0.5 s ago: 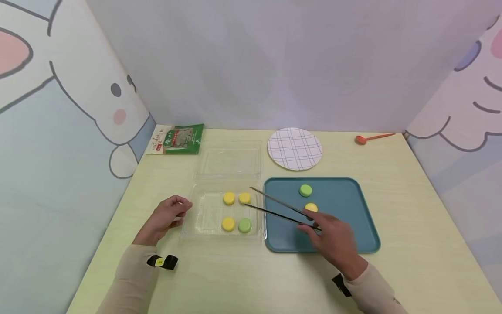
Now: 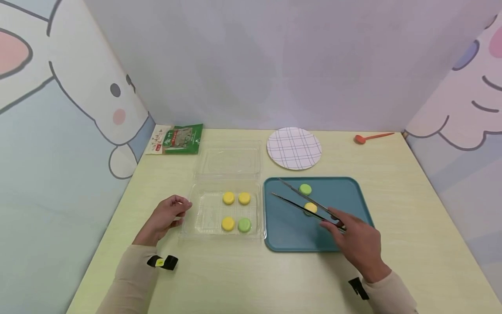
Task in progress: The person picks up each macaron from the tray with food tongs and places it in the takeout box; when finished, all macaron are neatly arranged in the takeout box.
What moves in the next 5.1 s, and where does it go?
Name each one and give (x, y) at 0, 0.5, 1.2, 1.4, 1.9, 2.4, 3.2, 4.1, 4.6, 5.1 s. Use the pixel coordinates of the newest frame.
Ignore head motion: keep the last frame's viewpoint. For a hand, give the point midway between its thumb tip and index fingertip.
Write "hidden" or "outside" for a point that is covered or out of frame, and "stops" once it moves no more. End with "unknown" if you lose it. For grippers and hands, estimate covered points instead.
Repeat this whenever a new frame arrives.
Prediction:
metal food tongs: (312, 208) (328, 209) (343, 225) (343, 228) (345, 231) (344, 230) (326, 216) (290, 206) (281, 206) (269, 205)
yellow macaron: (311, 208) (311, 208) (311, 208) (311, 208) (310, 208) (307, 205) (287, 195) (253, 191) (244, 194) (231, 195)
right hand: (328, 220) (344, 223) (360, 240) (361, 245) (363, 246) (363, 245) (343, 230) (308, 217) (294, 216) (280, 212)

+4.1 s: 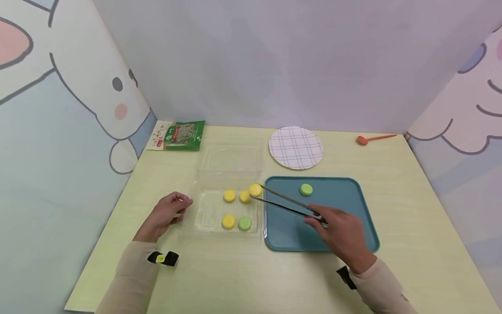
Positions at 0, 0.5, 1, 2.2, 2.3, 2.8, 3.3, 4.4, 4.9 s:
metal food tongs: (292, 206) (282, 206) (270, 204) (251, 197) (250, 197) (246, 198) (246, 197) (252, 198) (261, 197)
yellow macaron: (255, 190) (245, 193) (232, 193) (215, 192) stops
right hand: (309, 218) (295, 216) (281, 212) (257, 205) (255, 205) (250, 205) (251, 203) (260, 205) (271, 206)

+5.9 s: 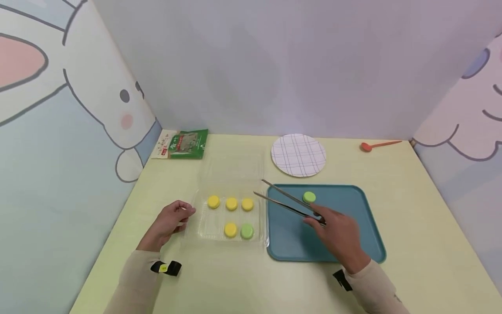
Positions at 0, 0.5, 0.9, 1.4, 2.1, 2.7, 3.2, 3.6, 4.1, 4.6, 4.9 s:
metal food tongs: (295, 204) (307, 208) (315, 210) (327, 210) (335, 212) (335, 214) (336, 214) (335, 213) (329, 208) (319, 206) (309, 205)
green macaron: (309, 197) (309, 197) (309, 197) (309, 197) (309, 197) (309, 195) (308, 194) (306, 191) (299, 188) (287, 187) (277, 187)
right hand: (309, 216) (321, 221) (329, 223) (342, 224) (353, 229) (354, 231) (352, 228) (351, 226) (347, 223) (338, 219) (327, 218)

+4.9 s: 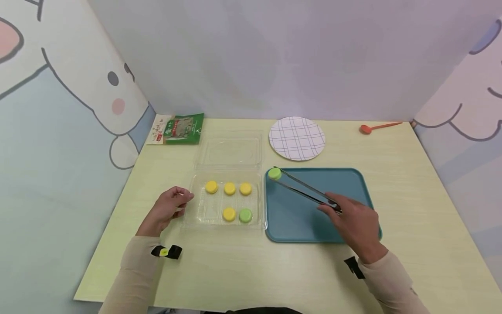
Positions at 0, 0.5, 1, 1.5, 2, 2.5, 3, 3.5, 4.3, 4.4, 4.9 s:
metal food tongs: (307, 191) (287, 195) (270, 203) (257, 210) (244, 213) (244, 213) (243, 213) (249, 210) (276, 199) (283, 200) (310, 194)
green macaron: (275, 174) (253, 181) (236, 193) (221, 205) (209, 210) stops
right hand: (325, 204) (305, 207) (285, 212) (270, 220) (253, 221) (250, 222) (250, 222) (260, 219) (289, 210) (295, 210) (324, 210)

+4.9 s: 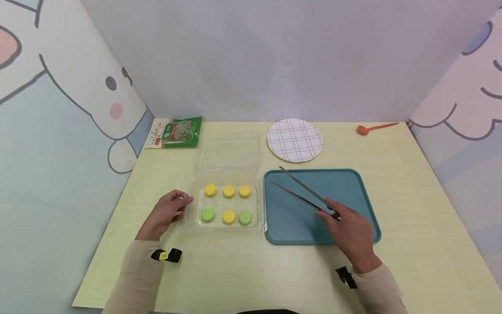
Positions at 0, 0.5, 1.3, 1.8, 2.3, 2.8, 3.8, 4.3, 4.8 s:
metal food tongs: (309, 195) (327, 194) (367, 192) (385, 199) (383, 203) (383, 206) (366, 199) stops
left hand: (187, 199) (186, 199) (188, 198) (187, 198) (187, 198) (187, 198) (181, 190) (183, 165) (193, 153)
right hand: (323, 211) (347, 212) (384, 219) (400, 222) (395, 223) (393, 226) (357, 195) (276, 159) (258, 149)

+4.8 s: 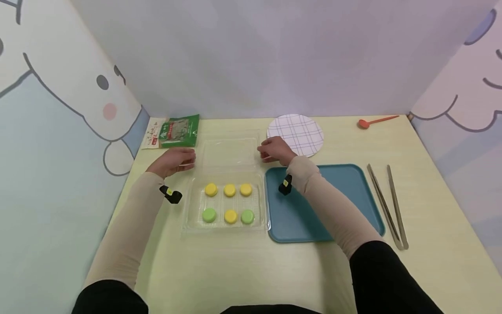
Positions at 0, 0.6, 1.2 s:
left hand: (192, 153) (189, 146) (181, 151)

